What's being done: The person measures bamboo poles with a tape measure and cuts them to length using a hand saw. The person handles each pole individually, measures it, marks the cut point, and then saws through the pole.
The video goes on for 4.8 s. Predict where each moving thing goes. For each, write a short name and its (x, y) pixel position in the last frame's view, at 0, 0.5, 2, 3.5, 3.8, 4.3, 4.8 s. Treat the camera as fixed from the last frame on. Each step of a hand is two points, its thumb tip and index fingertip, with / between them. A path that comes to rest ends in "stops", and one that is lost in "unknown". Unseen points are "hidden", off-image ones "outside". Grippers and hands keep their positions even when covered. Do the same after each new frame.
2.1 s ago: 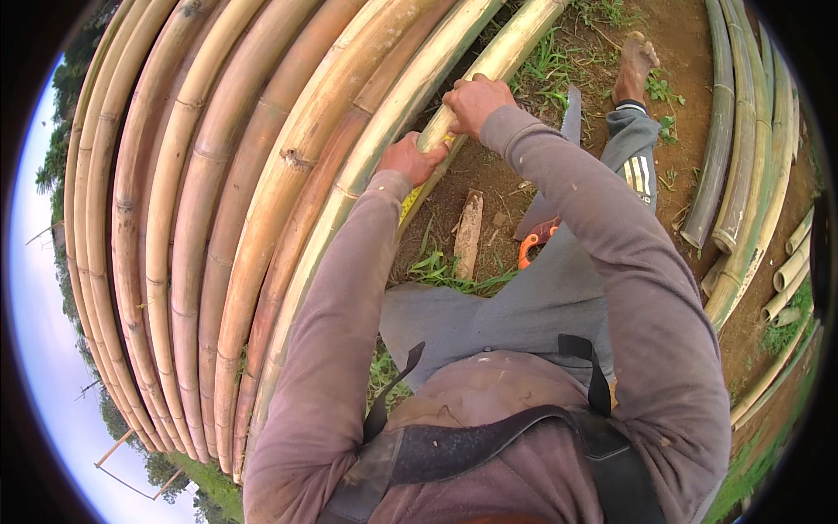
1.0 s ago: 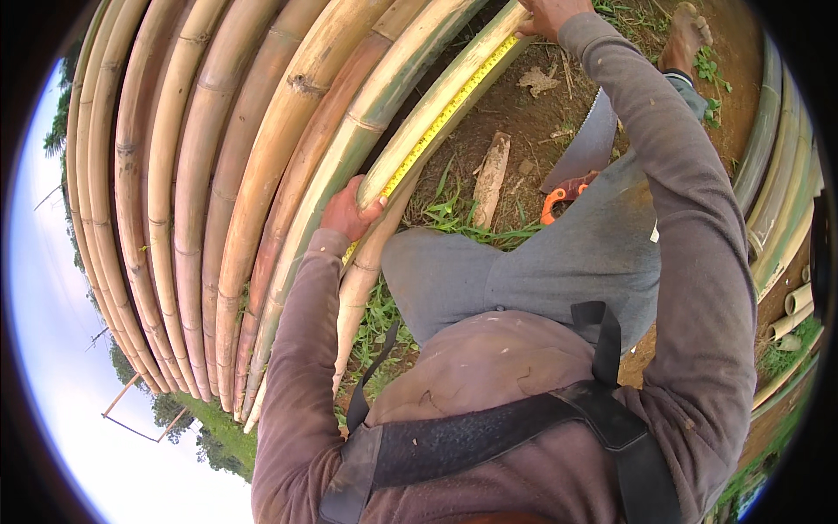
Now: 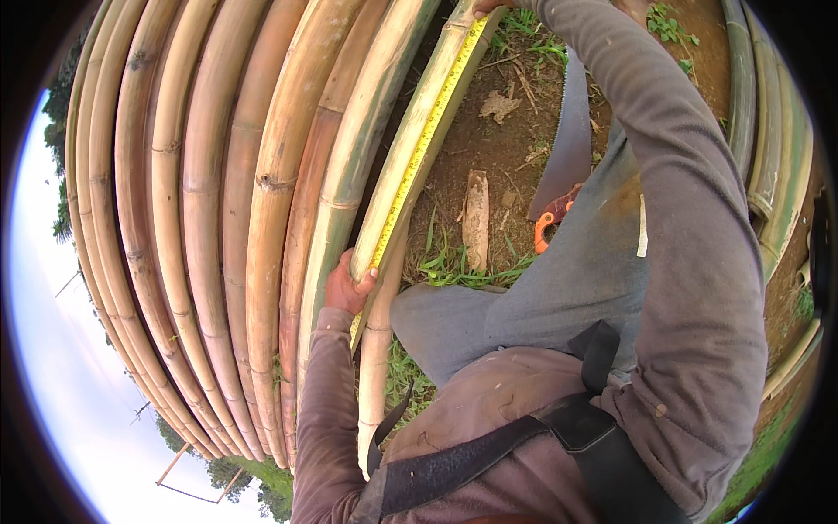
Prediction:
green and tan bamboo pole: (406, 151) (411, 138) (431, 106) (362, 384) (364, 384) (373, 388) (369, 395)
hand saw with orange handle: (563, 170) (563, 170) (563, 170) (575, 123) (621, 169) (617, 320) (497, 350)
pink tape measure with yellow tape: (419, 151) (423, 147) (687, 220) stops
left hand: (375, 270)/(353, 248) (375, 268)/(354, 243) (433, 173)/(396, 142) (422, 311)/(373, 280) (427, 303)/(373, 274) (474, 260)/(404, 221) (435, 280)/(382, 242)
right hand: (484, 20)/outside (493, 19)/(494, 0) (557, 167)/(573, 147) (570, 142)/(583, 143) (624, 179)/(626, 159) (651, 332)/(667, 293) (556, 346)/(560, 314)

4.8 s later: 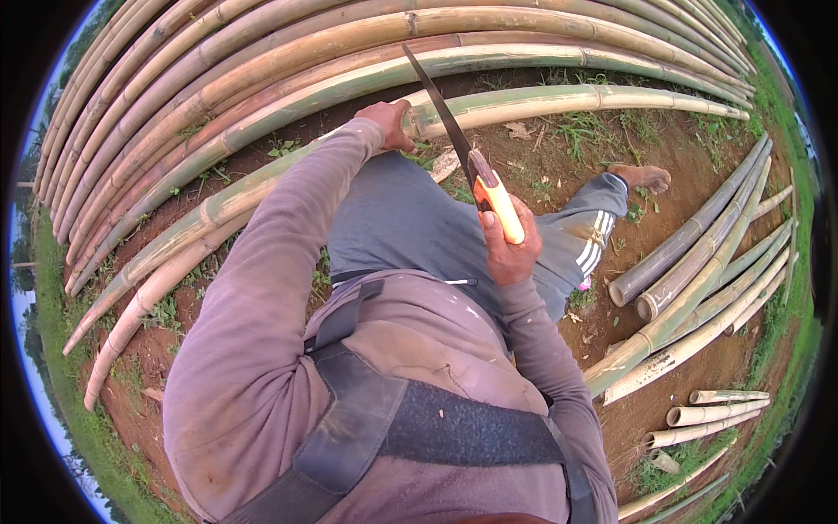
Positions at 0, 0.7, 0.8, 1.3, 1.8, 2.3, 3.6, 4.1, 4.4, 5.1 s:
hand saw with orange handle: (467, 157) (459, 162) (460, 163) (469, 184) (470, 196) (468, 184) (466, 193) (460, 158) (465, 177) (449, 105)
left hand: (413, 151)/(406, 107) (434, 122)/(406, 122) (433, 118)/(404, 121) (426, 122)/(396, 124) (411, 152)/(393, 120) (418, 147)/(402, 119) (412, 155)/(398, 130) (417, 148)/(403, 124) (409, 150)/(395, 126) (422, 142)/(409, 119)
right hand: (486, 215)/(502, 196) (487, 222)/(496, 203) (488, 224)/(498, 204) (498, 248)/(508, 228) (504, 268)/(516, 243) (491, 262)/(505, 239) (497, 252)/(508, 226) (486, 218)/(499, 199) (490, 239)/(502, 220) (475, 162)/(485, 150)

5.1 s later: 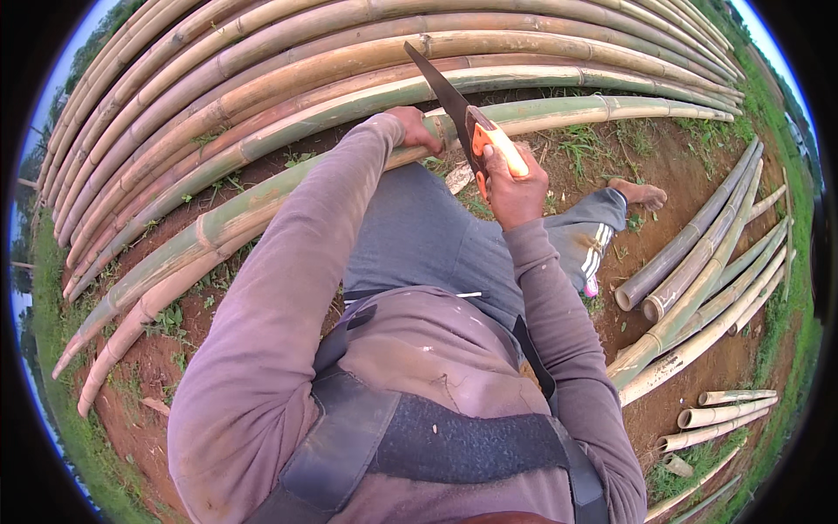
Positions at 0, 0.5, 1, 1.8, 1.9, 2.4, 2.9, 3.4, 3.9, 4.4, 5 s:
green and tan bamboo pole: (255, 206) (248, 213) (239, 219) (217, 226) (230, 226) (234, 229) (235, 228) (239, 219) (235, 223) (233, 221) (218, 224)
hand saw with orange handle: (461, 118) (458, 135) (447, 175) (425, 111) (455, 178) (479, 218) (484, 225) (463, 144) (451, 122) (444, 117) (489, 222)
left hand: (432, 156)/(417, 136) (423, 162)/(409, 140) (410, 163)/(398, 142) (417, 158)/(409, 140) (413, 162)/(403, 145) (413, 163)/(400, 145) (417, 166)/(403, 145) (433, 155)/(418, 130) (431, 158)/(414, 127) (428, 158)/(413, 131) (414, 147)/(391, 108)
right hand: (487, 169)/(494, 159) (492, 183)/(495, 175) (492, 229)/(502, 211) (469, 165)/(480, 159) (497, 229)/(503, 215) (509, 252)/(514, 236) (511, 259)/(520, 256) (491, 190)/(498, 195) (482, 174)/(490, 177) (476, 174)/(486, 177) (508, 256)/(516, 246)

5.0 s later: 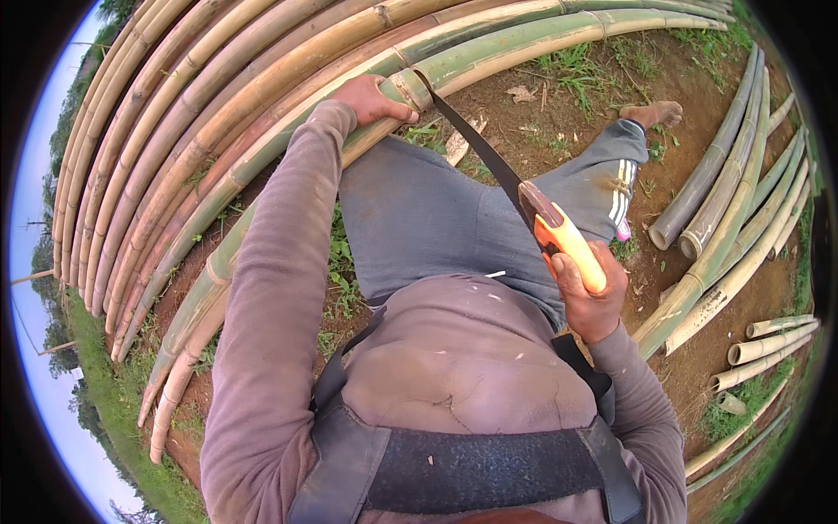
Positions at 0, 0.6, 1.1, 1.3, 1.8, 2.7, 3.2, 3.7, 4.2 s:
green and tan bamboo pole: (230, 249) (220, 244) (214, 259) (204, 268) (236, 246) (487, 111) (547, 85) (594, 148) (625, 146)
hand saw with orange handle: (511, 183) (433, 70) (457, 127) (432, 91) (572, 98) (573, 129) stops
left hand: (411, 121)/(379, 83) (416, 112)/(387, 73) (408, 116)/(373, 78) (409, 116)/(372, 76) (407, 128)/(375, 85) (309, 264)/(297, 167) (517, 150)/(507, 94) (339, 267)/(334, 200) (483, 219)/(483, 166)
right hand: (531, 231)/(539, 217) (474, 143)/(490, 141) (489, 172)/(505, 171) (469, 149)/(487, 153) (547, 139)/(570, 130) (631, 48)/(613, 53) (515, 147)/(491, 139) (679, 128)/(658, 134) (600, 143)/(589, 150)

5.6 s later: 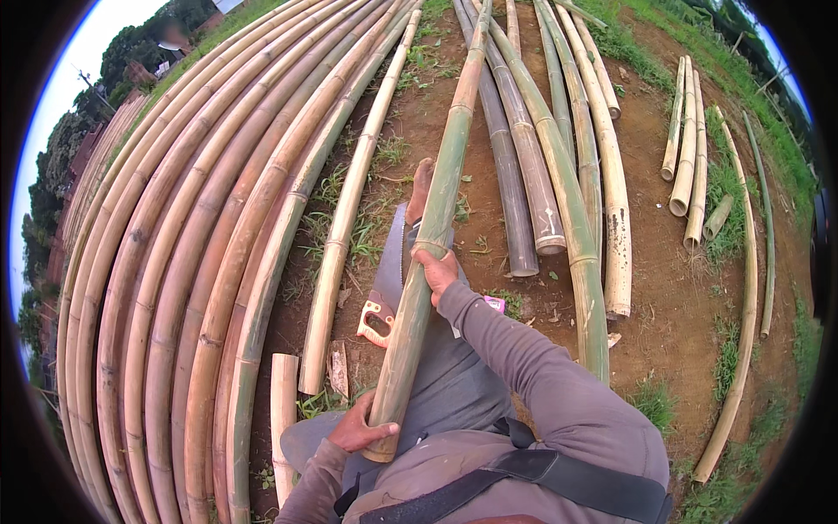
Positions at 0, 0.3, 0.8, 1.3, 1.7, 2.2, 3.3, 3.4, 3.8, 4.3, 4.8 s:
green and tan bamboo pole: (439, 216) (456, 197) (590, 154) (567, 126) stops
pale yellow bamboo section: (350, 196) (350, 196) (350, 196) (350, 196) (350, 196) (333, 234) (319, 268) stops
hand saw with orange handle: (388, 282) (388, 282) (388, 282) (388, 282) (388, 282) (388, 282) (409, 265) (413, 268) (399, 287) stops
long green bamboo pole: (288, 216) (288, 216) (288, 216) (288, 216) (288, 216) (288, 216) (288, 216) (231, 449) (213, 416) (253, 336) (260, 386)
left hand: (401, 421)/(383, 381) (442, 373)/(424, 352) (430, 367)/(418, 341) (360, 395)/(347, 381) (365, 394)/(353, 380) (318, 368)/(304, 360) (244, 435)/(258, 446) (232, 443)/(258, 448) (240, 462)/(245, 455) (247, 488)/(254, 474) outside
right hand: (411, 251)/(428, 248) (432, 245)/(442, 241) (617, 265)/(634, 264) (590, 302)/(609, 291) (447, 362)/(446, 336) (437, 372)/(438, 349) (403, 320)/(396, 303) (407, 323)/(403, 307) (383, 332)/(388, 316) (281, 262)/(305, 267) (263, 523)/(270, 518)

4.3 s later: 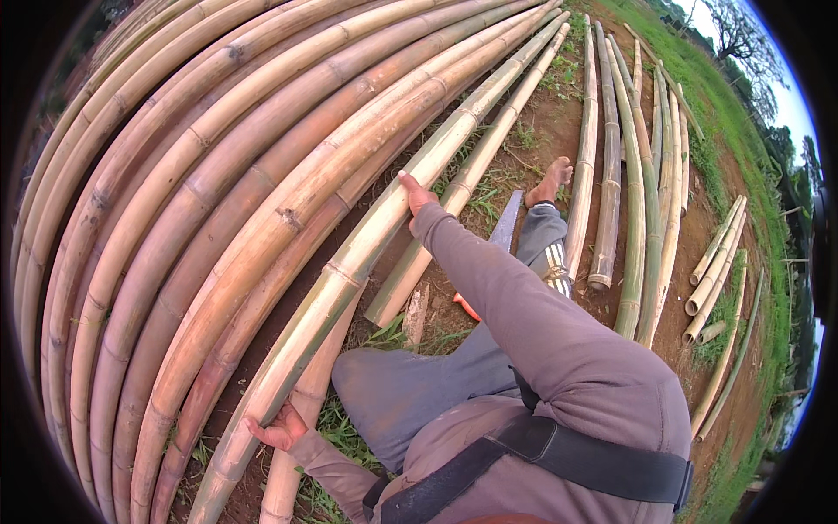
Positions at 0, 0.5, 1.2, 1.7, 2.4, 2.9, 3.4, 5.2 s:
pink tape measure with yellow tape: (568, 310) (568, 310) (540, 272) (506, 229) (412, 371) (461, 333) (489, 282) (410, 381)
long green bamboo pole: (367, 242) (336, 303) (271, 362) (262, 398) (285, 356) (352, 258) (360, 197) (246, 464)
left hand: (242, 421)/(245, 400) (183, 475)/(172, 479) (279, 400)/(244, 396) (385, 360)/(382, 351) (220, 463)/(240, 460) (202, 468)/(208, 469) (290, 266)/(299, 265) outside
right hand: (398, 175)/(406, 192) (283, 482)/(280, 470) (567, 287)/(575, 273) (486, 241)/(480, 209) (413, 395)/(384, 379) (462, 347)/(447, 317) (484, 290)/(479, 263) (406, 361)/(386, 350)

